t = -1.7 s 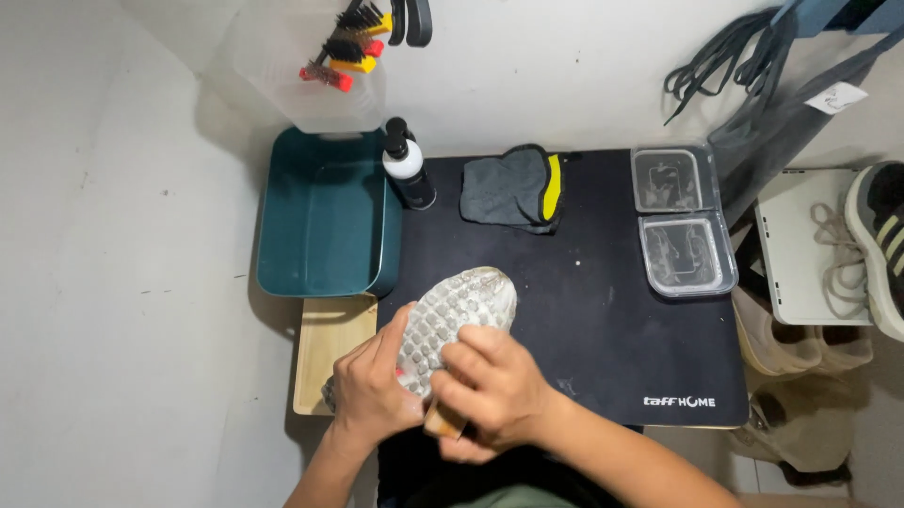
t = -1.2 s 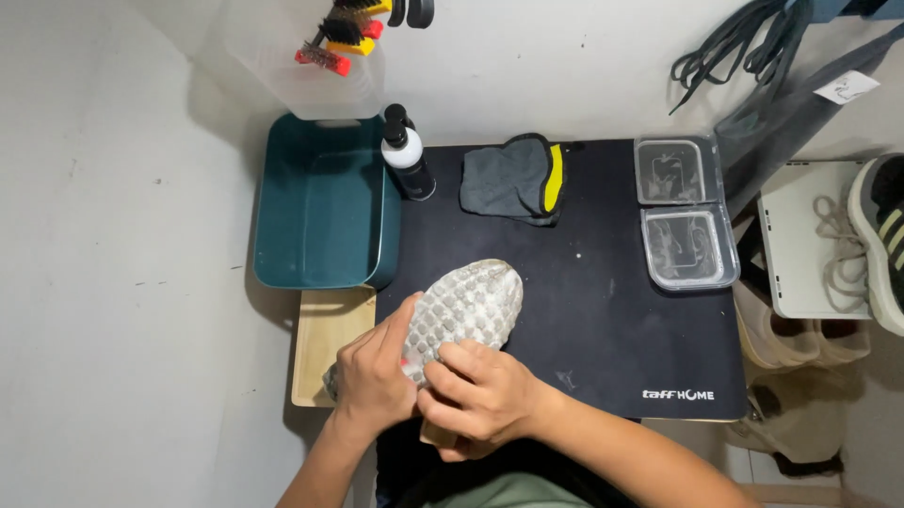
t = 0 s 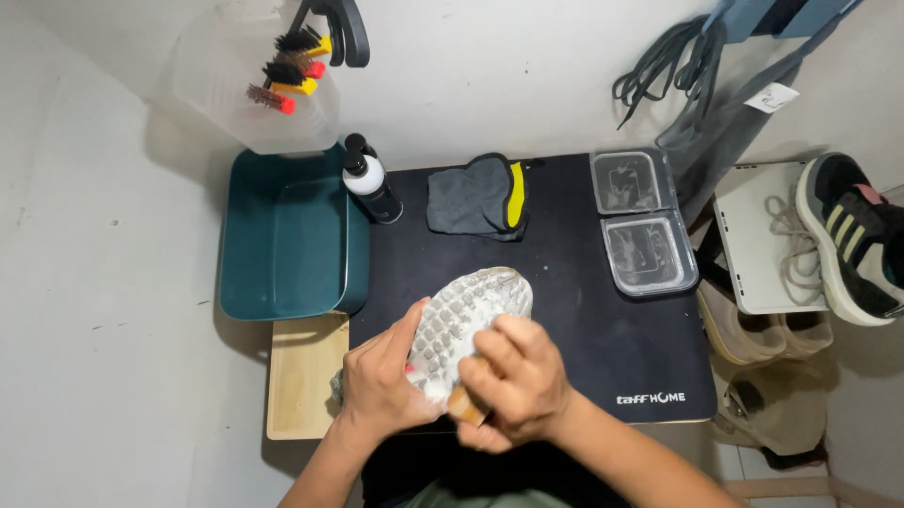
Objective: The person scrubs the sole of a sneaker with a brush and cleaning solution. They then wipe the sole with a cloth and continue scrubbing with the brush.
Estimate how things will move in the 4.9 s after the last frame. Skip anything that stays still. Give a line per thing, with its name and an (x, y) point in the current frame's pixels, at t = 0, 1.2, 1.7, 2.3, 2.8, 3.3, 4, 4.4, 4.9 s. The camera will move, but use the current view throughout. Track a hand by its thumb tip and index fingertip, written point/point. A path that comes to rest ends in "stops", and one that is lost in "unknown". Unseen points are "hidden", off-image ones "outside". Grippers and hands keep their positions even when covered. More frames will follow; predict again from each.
wooden scrub brush: (477, 392) (518, 311) (475, 370) (451, 401) (486, 329) (508, 311) (445, 430) (459, 418) (461, 434)
left hand: (455, 370)/(423, 302) (445, 384)/(406, 301) (439, 378)/(403, 295) (433, 368)/(407, 299) (450, 377)/(413, 308) (453, 374)/(420, 310) (425, 365)/(413, 305) (442, 370)/(412, 306) (439, 371)/(408, 312)
right hand: (461, 428)/(468, 366) (486, 341)/(500, 286) (463, 383)/(465, 342) (440, 410)/(442, 377) (458, 363)/(473, 306) (479, 333)/(495, 287) (431, 436)/(433, 400) (441, 431)/(449, 384) (443, 446)/(448, 407)

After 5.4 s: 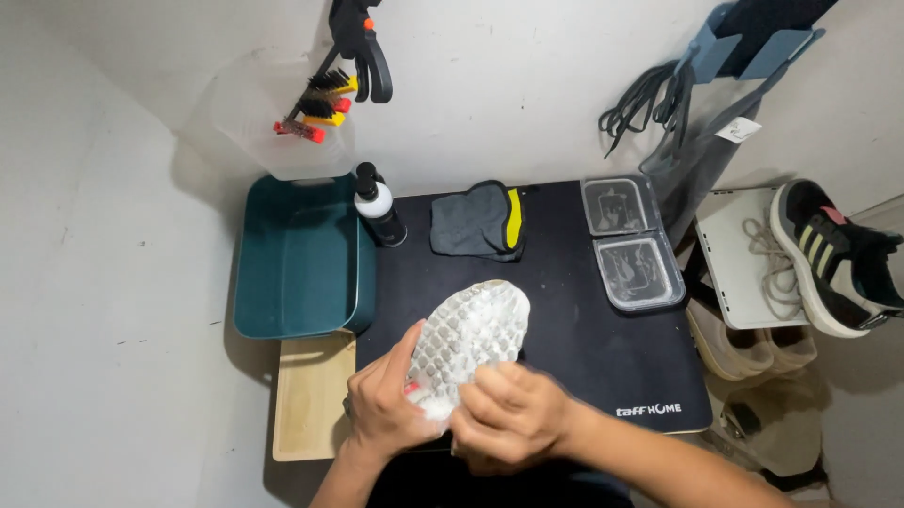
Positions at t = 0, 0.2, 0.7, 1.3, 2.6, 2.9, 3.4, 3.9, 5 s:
sneaker with white and gray treaded sole: (446, 354) (447, 359) (453, 358) (453, 346) (457, 349) (471, 362) (471, 360) (462, 351) (473, 356)
wooden scrub brush: (480, 430) (532, 304) (534, 328) (463, 418) (471, 339) (551, 276) (535, 313) (480, 354) (528, 305)
left hand: (437, 384)/(415, 327) (459, 393)/(420, 326) (458, 391)/(427, 325) (433, 369)/(426, 315) (484, 385)/(443, 330) (494, 405)/(450, 338) (467, 374)/(457, 336) (452, 369)/(454, 330) (485, 401)/(459, 343)
right hand: (457, 445)/(460, 413) (501, 322)/(516, 285) (510, 349)/(519, 308) (447, 428)/(448, 391) (439, 349)/(462, 315) (522, 279)/(535, 264) (504, 317)/(522, 294) (451, 367)/(476, 330) (498, 314)/(522, 286)

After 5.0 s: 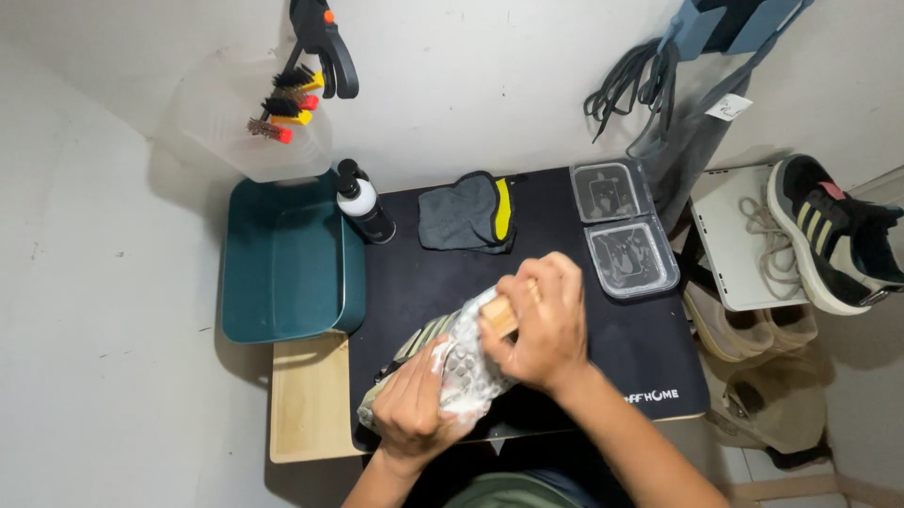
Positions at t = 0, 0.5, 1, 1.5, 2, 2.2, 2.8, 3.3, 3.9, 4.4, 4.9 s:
sneaker with white and gray treaded sole: (455, 363) (460, 366) (463, 361) (460, 360) (453, 362) (456, 364) (450, 366) (440, 361) stops
wooden scrub brush: (510, 308) (533, 287) (550, 285) (532, 333) (517, 350) (495, 422) (557, 297) (523, 341) (480, 438) (474, 433) (483, 431)
left hand: (467, 409)/(442, 349) (475, 397)/(448, 354) (468, 424)/(450, 348) (473, 401)/(441, 340) (475, 404)/(424, 345) (442, 416)/(428, 346) (452, 411)/(419, 344) (444, 399)/(413, 339) (433, 386)/(401, 334) (431, 385)/(401, 335) (436, 391)/(398, 343)
right hand: (480, 318)/(503, 288) (505, 294)/(523, 273) (521, 286)/(539, 273) (500, 344)/(522, 313) (487, 368)/(507, 328) (481, 446)/(477, 403) (527, 317)/(536, 284) (498, 352)/(515, 320) (453, 457)/(446, 425) (444, 452)/(440, 420) (452, 444)/(451, 414)

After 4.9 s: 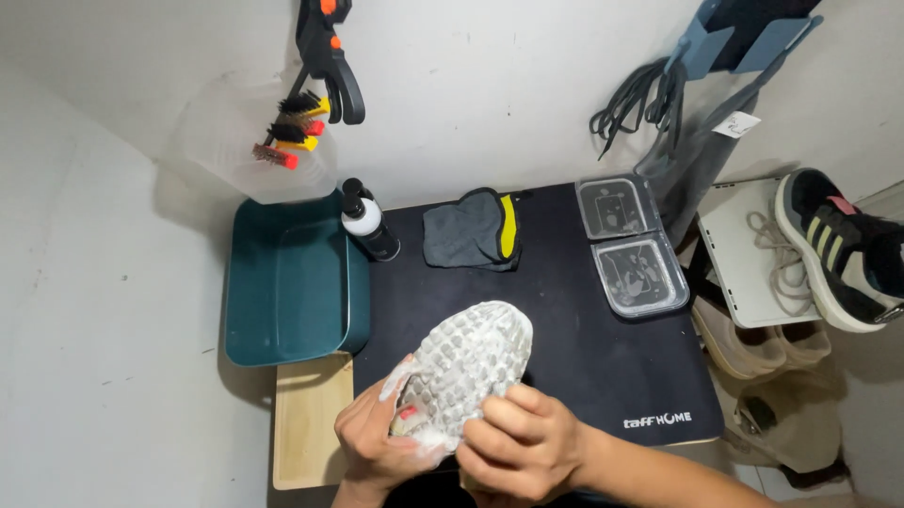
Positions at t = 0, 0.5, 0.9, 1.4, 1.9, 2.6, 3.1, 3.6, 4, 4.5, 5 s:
wooden scrub brush: (497, 463) (492, 457) (479, 459) (482, 467) (502, 449) (509, 333) (486, 345) (454, 358) (500, 303) (490, 347) (474, 371)
left hand: (447, 416)/(407, 366) (437, 411)/(410, 366) (445, 413)/(411, 366) (451, 417)/(409, 368) (441, 416)/(403, 367) (453, 445)/(416, 366) (447, 412)/(410, 370) (414, 384)/(403, 361) (474, 433)/(394, 366) (440, 456)/(394, 378) (447, 455)/(405, 380)
right hand: (465, 479)/(464, 445) (460, 473)/(460, 448) (449, 470)/(449, 443) (454, 490)/(453, 455) (471, 464)/(479, 429) (474, 343)/(497, 315) (453, 355)/(478, 321) (422, 368)/(451, 327) (467, 304)/(496, 283) (461, 350)/(486, 322) (438, 375)/(473, 343)

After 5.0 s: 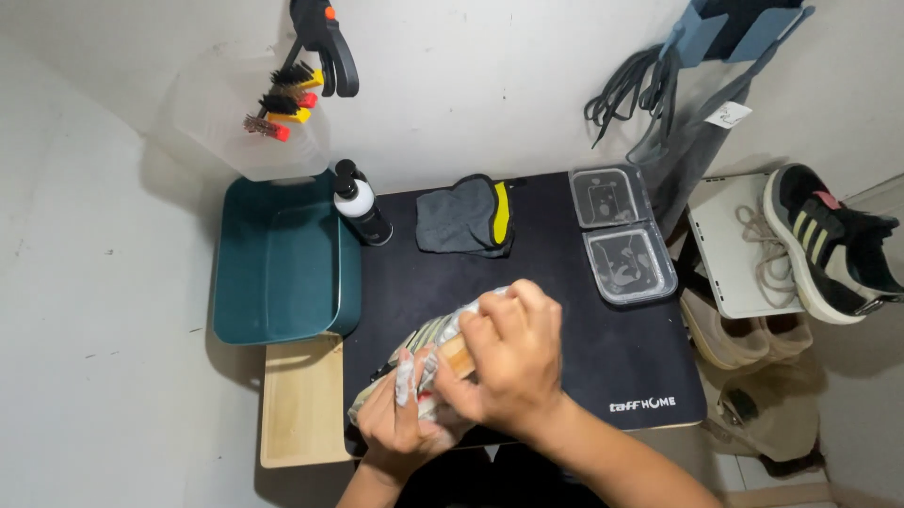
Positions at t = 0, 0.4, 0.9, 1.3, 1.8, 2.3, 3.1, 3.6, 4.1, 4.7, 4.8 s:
sneaker with white and gray treaded sole: (436, 367) (449, 369) (446, 372) (459, 369) (461, 365) (450, 373) (424, 382) (428, 378) (432, 400) (423, 370) (423, 369)
wooden scrub brush: (468, 347) (530, 299) (496, 350) (540, 316) (546, 312) (589, 282) (542, 380) (546, 386) stops
left hand: (438, 429)/(398, 356) (446, 435)/(402, 358) (454, 434)/(407, 363) (441, 419)/(411, 355) (474, 425)/(417, 355) (437, 437)/(394, 369) (418, 445)/(386, 366) (410, 429)/(407, 368) (400, 444)/(397, 392) (427, 419)/(421, 370) (430, 408)/(428, 365)
right hand: (432, 351)/(467, 320) (500, 295)/(520, 284) (468, 357)/(490, 330) (505, 317)/(525, 300) (513, 307)/(531, 295) (565, 277)/(573, 272) (546, 369)/(530, 370) (549, 373)/(534, 376) (560, 381)/(533, 374) (558, 388)/(530, 380) (557, 389)/(530, 382)

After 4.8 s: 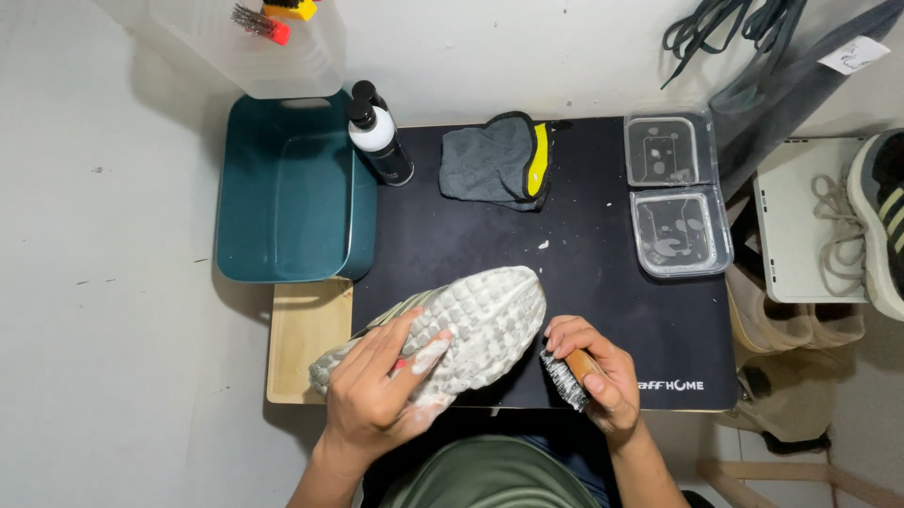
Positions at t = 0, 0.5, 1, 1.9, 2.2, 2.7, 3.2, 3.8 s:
sneaker with white and gray treaded sole: (441, 341) (452, 331) (458, 335) (457, 324) (453, 336) (448, 343) (451, 371) (450, 347)
wooden scrub brush: (572, 371) (575, 375) (565, 338) (491, 381) (563, 314) (536, 384) (570, 296) (572, 320)
left hand: (445, 387)/(446, 337) (465, 368)/(458, 280) (454, 358)/(458, 302) (474, 348)/(437, 297) (477, 367)/(431, 305) (467, 379)/(413, 313) (439, 417)/(413, 321) (457, 416)/(442, 281)
right hand: (590, 377)/(557, 361) (589, 380)/(560, 362) (544, 340)/(564, 316) (463, 397)/(487, 361) (533, 317)/(549, 292) (508, 406)/(528, 356) (576, 304)/(544, 286) (602, 327)/(557, 304)

